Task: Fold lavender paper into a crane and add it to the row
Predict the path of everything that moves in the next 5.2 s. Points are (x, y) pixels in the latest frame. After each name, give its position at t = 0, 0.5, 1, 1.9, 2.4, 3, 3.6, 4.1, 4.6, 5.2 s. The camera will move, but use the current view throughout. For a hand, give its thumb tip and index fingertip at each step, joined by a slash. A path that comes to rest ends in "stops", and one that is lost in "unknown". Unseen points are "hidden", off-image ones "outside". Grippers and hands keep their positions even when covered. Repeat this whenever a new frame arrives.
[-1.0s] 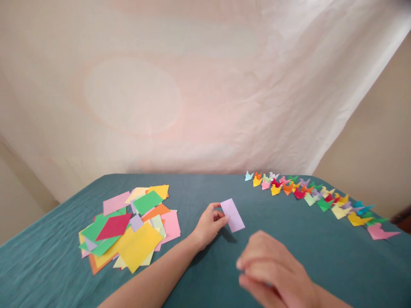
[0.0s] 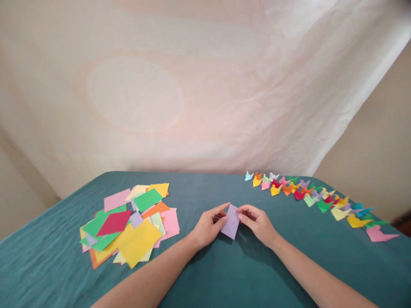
left hand: (229, 219)/(231, 205) (228, 217)/(230, 209) (227, 215)/(229, 209) (227, 215)/(229, 209) (228, 216)/(230, 210) (229, 219)/(231, 212) (231, 219)/(231, 218) (230, 216)/(230, 218) (229, 214)/(227, 214) (229, 216)/(227, 212)

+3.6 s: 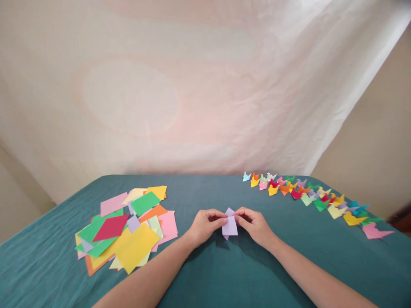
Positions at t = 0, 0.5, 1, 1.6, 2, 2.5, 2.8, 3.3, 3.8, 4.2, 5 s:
lavender origami paper: (229, 223) (230, 223) (229, 222) (229, 224) (228, 226) (227, 226) (228, 224) (232, 221) (235, 214) (232, 215) (230, 215)
left hand: (228, 221)/(229, 219) (227, 218)/(228, 220) (226, 215)/(225, 215) (226, 218)/(225, 214) (228, 219)/(228, 216) (227, 215)/(227, 220) (227, 216)/(226, 222) (225, 213)/(230, 215) (226, 216)/(231, 210) (227, 217)/(231, 209) (230, 220)/(234, 215)
right hand: (236, 218)/(233, 220) (235, 219)/(232, 220) (236, 216)/(233, 222) (237, 215)/(236, 223) (234, 220)/(234, 226) (233, 219)/(235, 227) (234, 218)/(236, 226) (239, 211)/(237, 215) (242, 208)/(239, 211) (238, 213)/(236, 213) (236, 217)/(233, 218)

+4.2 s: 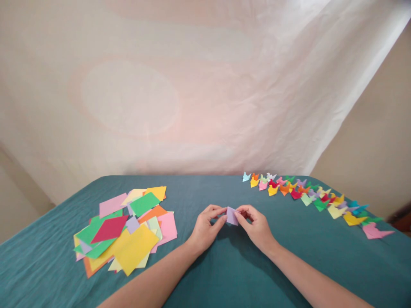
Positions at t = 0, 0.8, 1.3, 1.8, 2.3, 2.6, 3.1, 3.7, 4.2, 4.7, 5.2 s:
lavender origami paper: (232, 216) (229, 216) (229, 218) (229, 219) (231, 220) (231, 221) (231, 222) (230, 224) (231, 226) stops
left hand: (227, 217)/(231, 210) (229, 221)/(233, 216) (231, 222)/(233, 218) (230, 222)/(231, 221) (230, 223)/(232, 225) (230, 221)/(231, 226) (228, 221)/(227, 224) (226, 218)/(230, 218) (226, 228)/(234, 222) (230, 227)/(232, 223) (230, 228)/(230, 228)
right hand: (237, 214)/(236, 214) (236, 218)/(233, 218) (235, 219)/(230, 219) (235, 220)/(231, 221) (236, 216)/(233, 218) (235, 216)/(232, 219) (234, 217)/(232, 215) (232, 217)/(231, 219) (234, 220)/(231, 220) stops

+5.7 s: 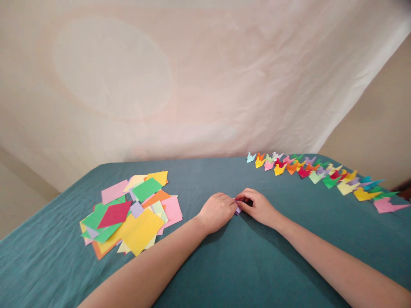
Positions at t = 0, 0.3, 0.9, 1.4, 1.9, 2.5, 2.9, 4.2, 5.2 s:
left hand: (236, 210)/(236, 210) (233, 211)/(238, 209) (228, 211)/(239, 209) (230, 214)/(240, 209) (227, 216)/(242, 213) (231, 220)/(242, 215) (233, 219)/(243, 211) (231, 217)/(242, 212) (224, 220)/(238, 214)
right hand: (239, 203)/(236, 203) (239, 202)/(235, 203) (239, 203)/(234, 201) (240, 202)/(234, 201) (240, 202)/(234, 200) (242, 200)/(233, 199) (244, 200)/(233, 200) (246, 208)/(242, 207) (240, 206)/(243, 205)

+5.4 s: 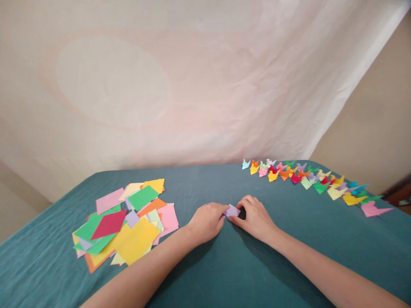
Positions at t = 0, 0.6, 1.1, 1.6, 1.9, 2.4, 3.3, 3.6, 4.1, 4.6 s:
left hand: (225, 218)/(232, 212) (228, 209)/(232, 208) (231, 212)/(231, 214) (233, 215)/(228, 218) (232, 217)/(223, 218) (222, 209)/(224, 196) (221, 205)/(224, 205) (221, 205)/(223, 207) (224, 211)/(227, 203) (230, 222)/(231, 207)
right hand: (232, 217)/(238, 211) (235, 210)/(235, 212) (237, 208)/(234, 214) (238, 207)/(236, 212) (236, 211)/(233, 210) (240, 211)/(233, 212) (239, 211)/(231, 209) (237, 213)/(230, 211) (240, 209)/(233, 210) (241, 211)/(233, 212)

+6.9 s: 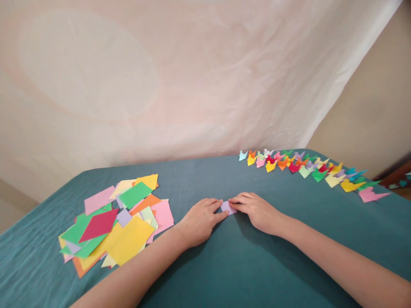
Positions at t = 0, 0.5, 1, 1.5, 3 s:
right hand: (242, 210)/(228, 208) (247, 212)/(229, 209) (254, 209)/(234, 216) (251, 207)/(229, 200) (243, 212)/(228, 205)

